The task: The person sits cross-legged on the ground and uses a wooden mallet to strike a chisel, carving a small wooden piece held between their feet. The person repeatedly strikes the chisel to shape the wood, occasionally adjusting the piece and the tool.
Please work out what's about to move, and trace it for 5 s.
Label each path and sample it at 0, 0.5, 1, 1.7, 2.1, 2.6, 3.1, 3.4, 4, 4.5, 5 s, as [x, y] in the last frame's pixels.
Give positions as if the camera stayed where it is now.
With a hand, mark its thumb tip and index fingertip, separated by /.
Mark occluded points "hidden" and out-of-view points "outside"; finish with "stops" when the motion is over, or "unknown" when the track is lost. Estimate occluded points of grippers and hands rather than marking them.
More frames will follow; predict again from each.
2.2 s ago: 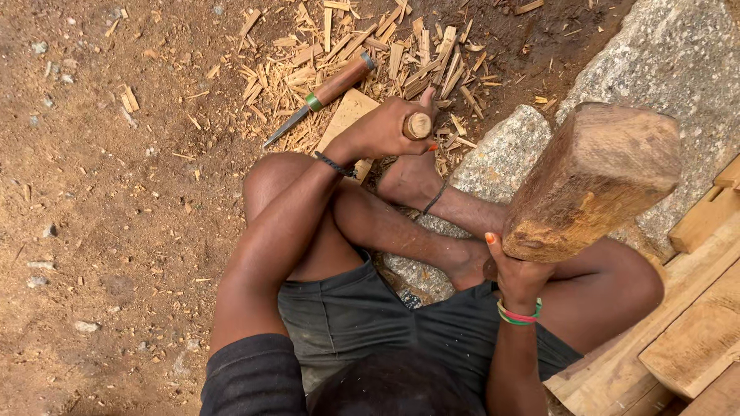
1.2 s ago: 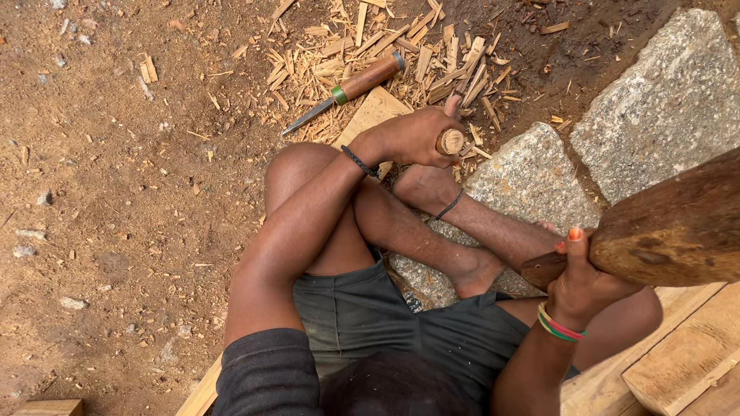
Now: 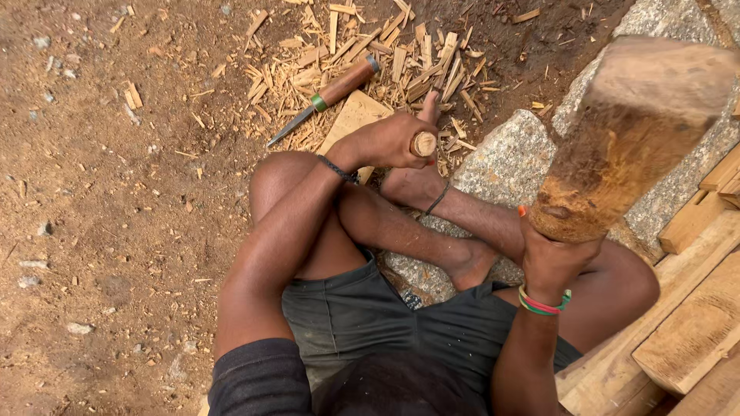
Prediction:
wooden mallet: [613, 150] [495, 156] [537, 143] [474, 152] stops
chisel with round-topped wooden handle: [423, 144] [417, 154] [405, 122] [421, 143] [427, 150] [423, 148] [419, 147] [411, 150] [392, 156] [386, 131] [379, 103]
left hand: [430, 166]/[429, 151] [421, 172]/[419, 157] [420, 146]/[410, 134] [430, 163]/[432, 139] [430, 167]/[439, 143] [429, 166]/[433, 151] [418, 165]/[421, 151] [414, 172]/[417, 156] [408, 168]/[408, 151] [388, 166]/[392, 151] [403, 125]/[390, 123]
right hand: [522, 209]/[581, 200] [492, 209]/[557, 179] [496, 203]/[543, 177] [559, 150]/[570, 144] [597, 103]/[543, 74] [409, 91]/[420, 103] [431, 90]/[435, 93] [366, 76]/[398, 100] [375, 95]/[396, 123] [349, 124]/[373, 133] [545, 178]/[498, 154]

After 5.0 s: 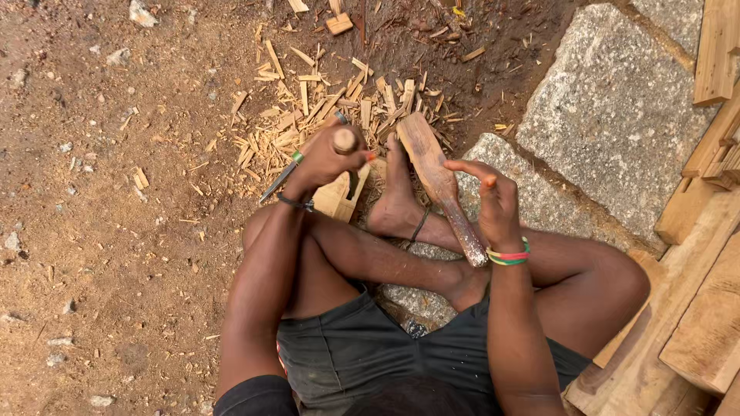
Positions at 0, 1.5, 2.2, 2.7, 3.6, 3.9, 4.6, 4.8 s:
chisel with round-topped wooden handle: [345, 141] [384, 175] [388, 196] [342, 143] [379, 181] [381, 183] stops
left hand: [369, 156]/[358, 157] [397, 192]/[395, 178] [393, 211]/[399, 194] [362, 155]/[347, 147] [396, 195]/[385, 186] [397, 199]/[396, 183] [389, 200]/[392, 185] [390, 200]/[390, 190]
right hand: [489, 181]/[453, 168] [481, 122]/[477, 73] [384, 129]/[383, 130] [407, 115]/[410, 124] [483, 109]/[478, 106] [338, 148]/[363, 148] [318, 133]/[347, 146] [414, 94]/[398, 105]

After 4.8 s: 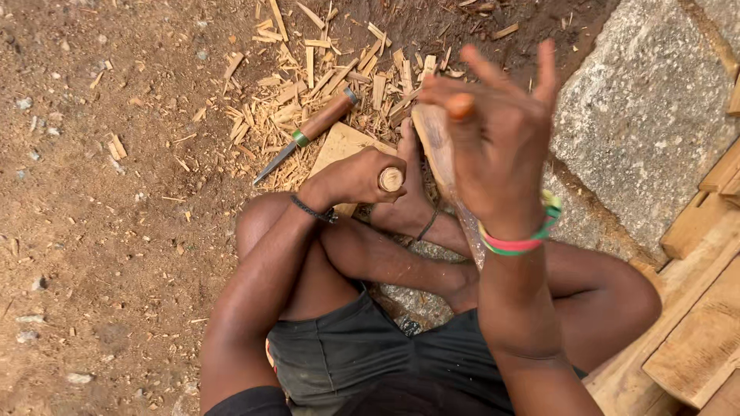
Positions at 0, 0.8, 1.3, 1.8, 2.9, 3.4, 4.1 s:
chisel with round-topped wooden handle: [391, 179] [366, 161] [346, 146] [384, 171] [407, 173] [396, 184] hidden
left hand: [395, 196]/[395, 183] [389, 195]/[391, 177] [382, 160]/[367, 154] [401, 192]/[390, 181] [413, 195]/[416, 178] [397, 205]/[405, 188] [386, 194]/[392, 172]
right hand: [455, 120]/[426, 113] [332, 159]/[364, 159] [483, 169]/[448, 148] [446, 164]/[428, 147] [472, 205]/[483, 116] [412, 139]/[384, 129] [302, 149]/[345, 158]

